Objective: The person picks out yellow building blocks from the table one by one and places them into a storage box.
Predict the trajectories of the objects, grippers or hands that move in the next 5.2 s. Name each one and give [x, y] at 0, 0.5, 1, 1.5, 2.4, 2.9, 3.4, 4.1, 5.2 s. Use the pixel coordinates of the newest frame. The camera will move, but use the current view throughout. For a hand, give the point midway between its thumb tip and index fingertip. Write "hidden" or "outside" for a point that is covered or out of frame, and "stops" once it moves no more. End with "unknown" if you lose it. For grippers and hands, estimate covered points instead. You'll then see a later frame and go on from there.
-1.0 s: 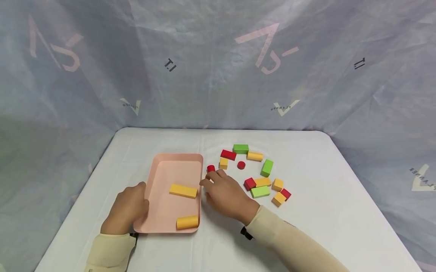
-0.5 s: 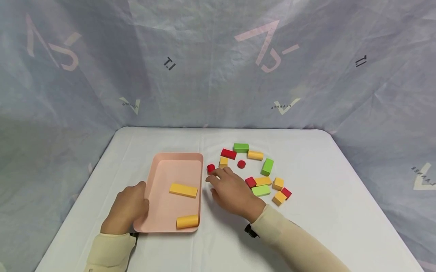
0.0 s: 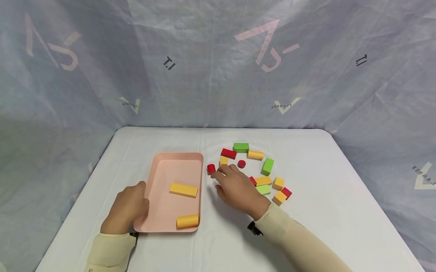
right hand: [214, 184] [221, 184] [225, 184] [230, 182] [237, 182] [242, 181] [247, 179] [254, 177] [268, 177]

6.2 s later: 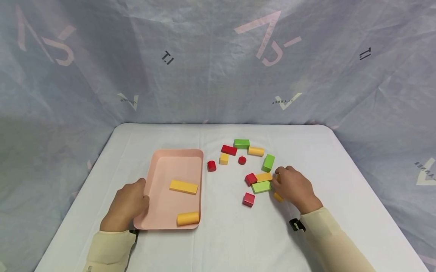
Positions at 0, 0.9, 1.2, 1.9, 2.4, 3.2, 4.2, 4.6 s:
yellow cube block: [278, 178] [277, 179] [277, 179] [277, 178] [279, 176] [274, 175] [263, 175] [259, 176]
right hand: [275, 177] [275, 181] [275, 180] [275, 179] [277, 178] [272, 177] [261, 176] [257, 177]

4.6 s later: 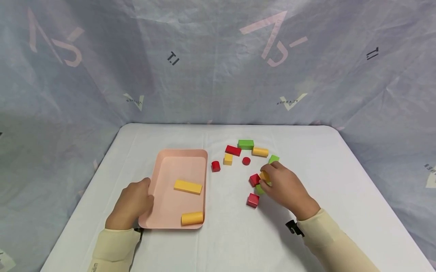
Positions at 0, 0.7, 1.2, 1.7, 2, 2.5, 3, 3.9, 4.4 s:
yellow cube block: [264, 177] [258, 178] [252, 180] [246, 181] [242, 182] [236, 183] [231, 185] [220, 183] [214, 184]
right hand: [262, 178] [254, 180] [249, 182] [244, 183] [240, 184] [233, 185] [227, 187] [215, 186] [210, 188]

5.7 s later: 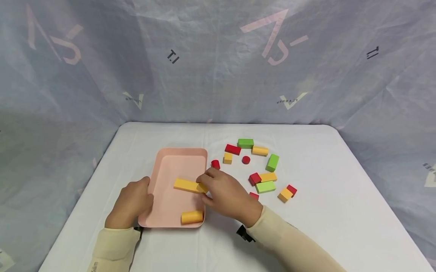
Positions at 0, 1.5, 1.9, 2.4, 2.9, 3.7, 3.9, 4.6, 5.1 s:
yellow cube block: [202, 188] [192, 195] [192, 197] [191, 200] stops
right hand: [200, 190] [190, 197] [190, 199] [190, 201] [191, 203] stops

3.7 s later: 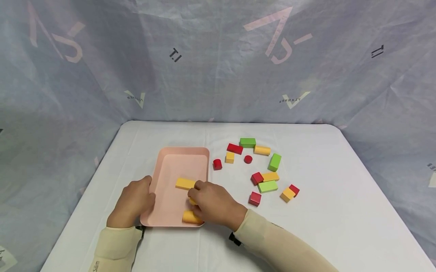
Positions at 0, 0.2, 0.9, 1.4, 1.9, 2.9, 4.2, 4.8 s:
right hand: [193, 205] [193, 205] [193, 206] [193, 205] [193, 206] [198, 196] [211, 189] [218, 186]

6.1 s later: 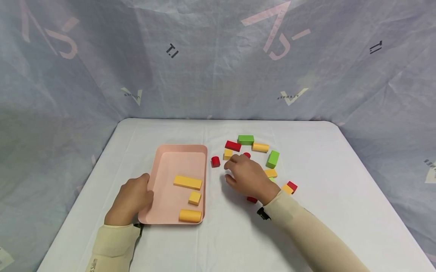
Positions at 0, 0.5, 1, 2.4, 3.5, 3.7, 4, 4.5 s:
right hand: [226, 174] [231, 171] [234, 168] [241, 162] [247, 159] stops

